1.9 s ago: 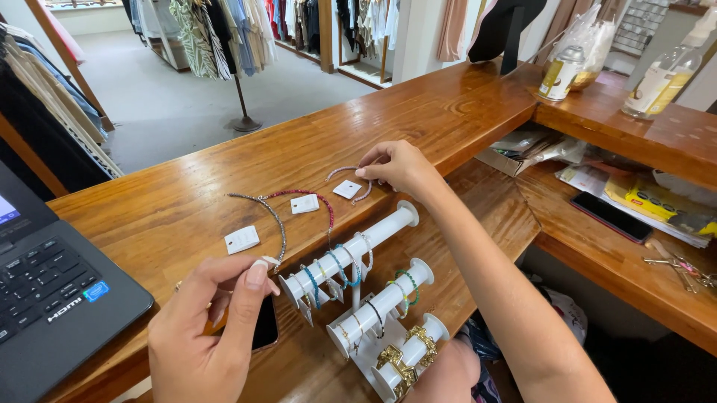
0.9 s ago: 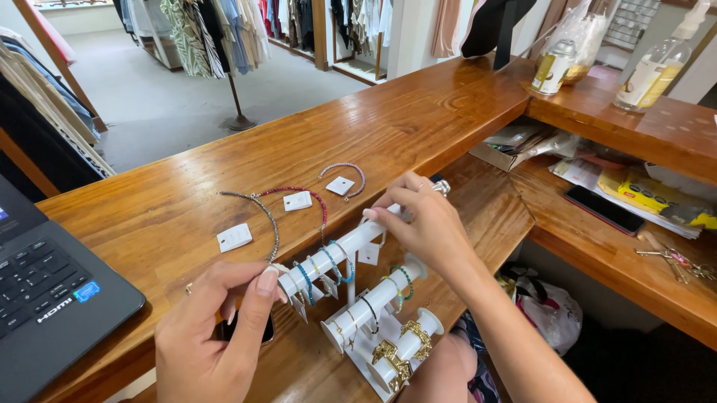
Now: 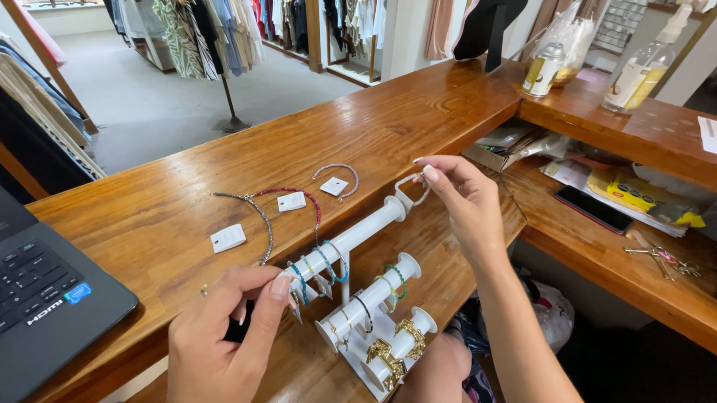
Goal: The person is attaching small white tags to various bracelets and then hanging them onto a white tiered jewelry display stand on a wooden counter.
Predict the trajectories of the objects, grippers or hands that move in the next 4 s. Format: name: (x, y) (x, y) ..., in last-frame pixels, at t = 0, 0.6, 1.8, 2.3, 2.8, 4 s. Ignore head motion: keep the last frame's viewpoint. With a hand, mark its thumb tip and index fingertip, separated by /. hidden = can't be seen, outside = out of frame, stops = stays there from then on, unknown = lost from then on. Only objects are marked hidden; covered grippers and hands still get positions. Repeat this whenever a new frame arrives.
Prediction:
white beaded bracelet: (411, 190) (362, 300) (347, 313) (362, 318) (366, 313) (383, 333)
small white tag: (355, 285) (349, 311) (323, 309) (349, 328) (334, 320) hidden
left hand: (278, 284)/(285, 292) (341, 317)/(339, 303) (307, 294)/(326, 291) (385, 344)/(365, 287) (357, 322)/(363, 284) (402, 359)/(376, 319)
right hand: (428, 170)/(420, 163) (393, 280)/(395, 271) (380, 292)/(363, 284) (369, 304)/(364, 309) (379, 310)/(374, 306) (387, 328)/(389, 317)

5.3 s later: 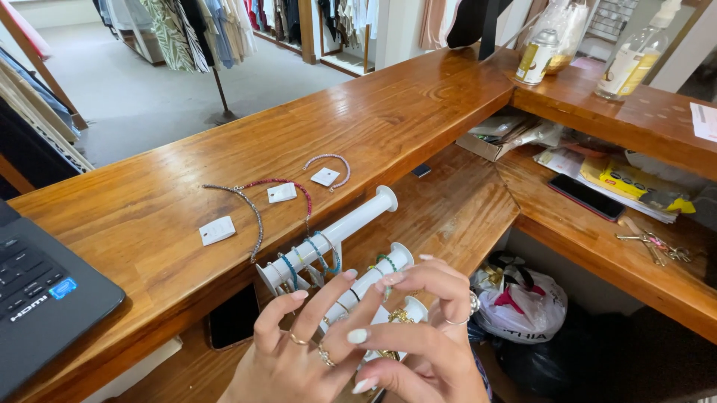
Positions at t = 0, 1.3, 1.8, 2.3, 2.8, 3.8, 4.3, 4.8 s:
white beaded bracelet: hidden hidden (350, 307) (355, 314) (348, 320) (351, 320) (343, 329) (317, 321)
left hand: (384, 352)/(382, 322) (359, 320)/(351, 324) (329, 297)/(340, 297) (349, 310)/(354, 307) (339, 307)/(350, 324) (341, 310)/(353, 325) (328, 301)/(333, 310) (303, 291)/(320, 303)
right hand: (370, 368)/(359, 336) (394, 347)/(380, 309) (349, 314)/(351, 289) (370, 298)/(362, 299) (370, 311)/(356, 303) (376, 310)/(365, 304) (383, 305)/(371, 308) (319, 358)/(321, 323)

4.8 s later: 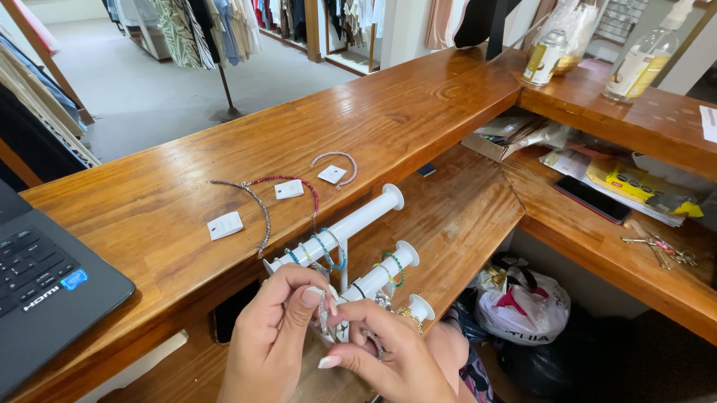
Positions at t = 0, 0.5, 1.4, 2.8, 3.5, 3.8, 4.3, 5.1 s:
white beaded bracelet: (325, 319) (309, 324) (170, 319) (244, 296) (347, 127) (350, 116) (374, 134) (378, 138)
small white tag: hidden hidden (399, 242) (374, 151) stops
left hand: (312, 289)/(328, 301) (287, 278)/(307, 295) (89, 275)/(141, 283) (225, 273)/(226, 245) (227, 258)/(206, 231) (232, 256)/(216, 232) (232, 259)/(222, 234) (245, 264)/(237, 240)
right hand: (326, 356)/(328, 321) (308, 393)/(314, 355) (389, 241)/(402, 225) (272, 324)/(282, 332) (349, 111)/(357, 125) (358, 96)/(359, 110) (383, 118)/(387, 130) (390, 158)/(395, 160)

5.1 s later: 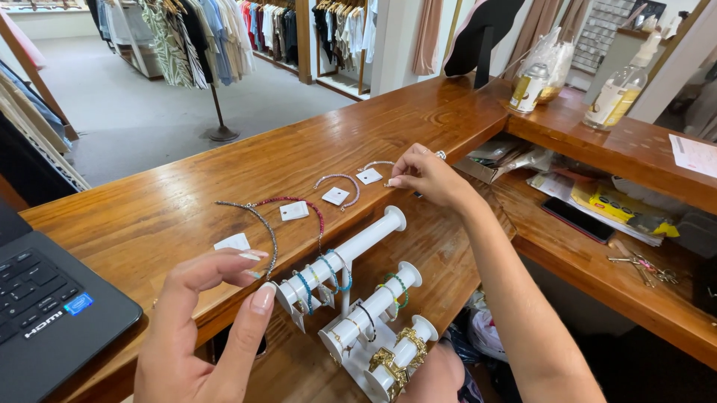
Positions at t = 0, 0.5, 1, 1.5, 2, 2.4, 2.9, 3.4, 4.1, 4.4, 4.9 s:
red beaded bracelet: (310, 205) (310, 205) (310, 205) (310, 205) (310, 205) (310, 205) (310, 205) (309, 205) (307, 205) (301, 211) (280, 205)
silver beaded bracelet: (266, 223) (266, 223) (266, 223) (266, 223) (266, 223) (266, 223) (266, 223) (261, 229) (242, 224) stops
left hand: (261, 292)/(253, 267) (263, 292)/(260, 268) (264, 296)/(261, 271) (261, 290)/(262, 271) (252, 275)/(260, 272) (214, 274)/(218, 279) (224, 281)/(227, 246) (235, 285)/(230, 241) (250, 281)/(233, 235) (253, 285)/(236, 238) (250, 288)/(235, 242)
right hand: (391, 182)/(396, 184) (415, 179)/(366, 176) (432, 175)/(382, 166) (411, 160)/(386, 151) (419, 169)/(382, 166) (420, 170)/(384, 153) (398, 179)/(375, 160) (266, 253)/(236, 216) (311, 201)/(283, 201) (314, 221)/(284, 219) (318, 193)/(277, 184)

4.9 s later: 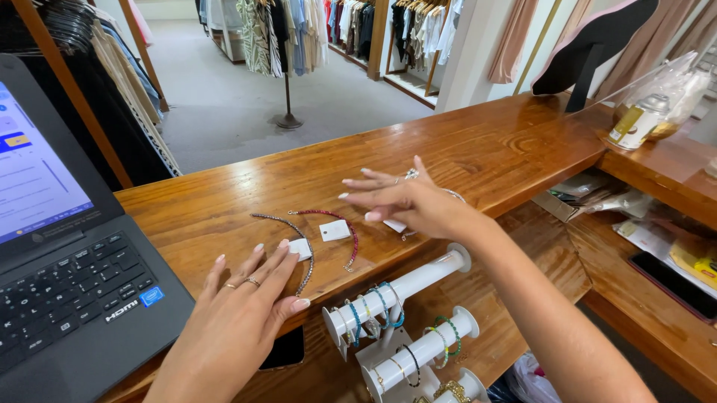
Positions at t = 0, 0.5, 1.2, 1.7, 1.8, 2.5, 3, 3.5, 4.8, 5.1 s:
white beaded bracelet: (456, 196) (456, 196) (456, 196) (423, 200) (412, 199) (429, 201) (429, 201) (424, 205) (407, 238) (373, 259)
small white tag: (450, 202) (450, 202) (450, 202) (433, 205) (423, 204) (432, 206) (432, 206) (434, 214) (408, 224) (459, 186)
lilac beaded bracelet: (408, 233) (390, 206) (381, 203) stops
small white tag: (394, 225) (397, 222) (372, 220) stops
left hand: (303, 302)/(296, 252) (302, 307)/(298, 253) (301, 314)/(297, 256) (297, 317)/(293, 260) (299, 319)/(294, 261) (298, 320)/(294, 262) (330, 330)/(340, 294) (346, 309)/(349, 292) (375, 262)/(376, 260) (362, 251)/(364, 254)
right hand: (384, 215)/(345, 201) (414, 228)/(389, 210) (440, 188)/(416, 173) (443, 208)/(420, 188) (431, 208)/(410, 187) (510, 223)/(490, 187) (473, 262)/(460, 241) (442, 238)/(423, 213) (413, 228)/(412, 224) (466, 189)/(468, 166)

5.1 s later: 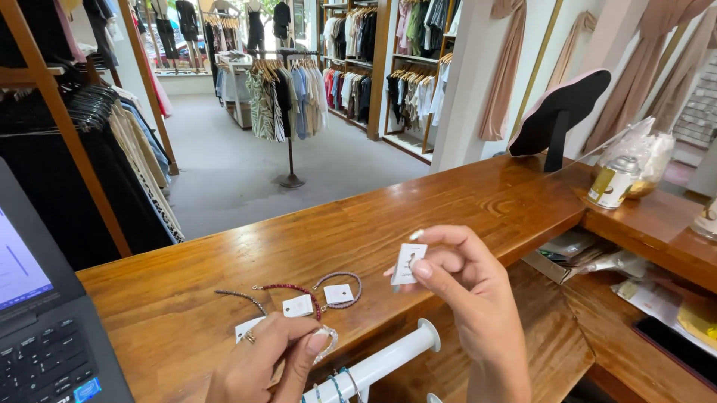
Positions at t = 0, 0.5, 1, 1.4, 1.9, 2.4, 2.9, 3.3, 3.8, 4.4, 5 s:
white beaded bracelet: (326, 341) (334, 320) (337, 343) (345, 344) (336, 332) (295, 328) (323, 324) (329, 329) (329, 333) (331, 336) (340, 329)
small white tag: (408, 263) (356, 280) (350, 293) (351, 294) (361, 298) (346, 319) (337, 343) (335, 352) (333, 356) (333, 360) (349, 347)
left hand: (314, 333)/(319, 335) (328, 309)/(329, 302) (336, 314)/(335, 322) (334, 310)/(333, 318) (329, 307)/(328, 307) (317, 310)/(314, 309) (322, 307)/(321, 307) (324, 308)/(322, 306) (327, 308)/(326, 306) (330, 308)/(329, 306) (338, 316)/(337, 313)
right hand: (417, 265)/(419, 241) (358, 305)/(353, 263) (350, 316)/(340, 262) (351, 317)/(341, 269) (364, 313)/(350, 273) (346, 341)/(335, 303) (343, 366)/(322, 331) (341, 376)/(318, 345) (340, 375)/(319, 349) (342, 382)/(321, 358) (359, 367)/(326, 339)

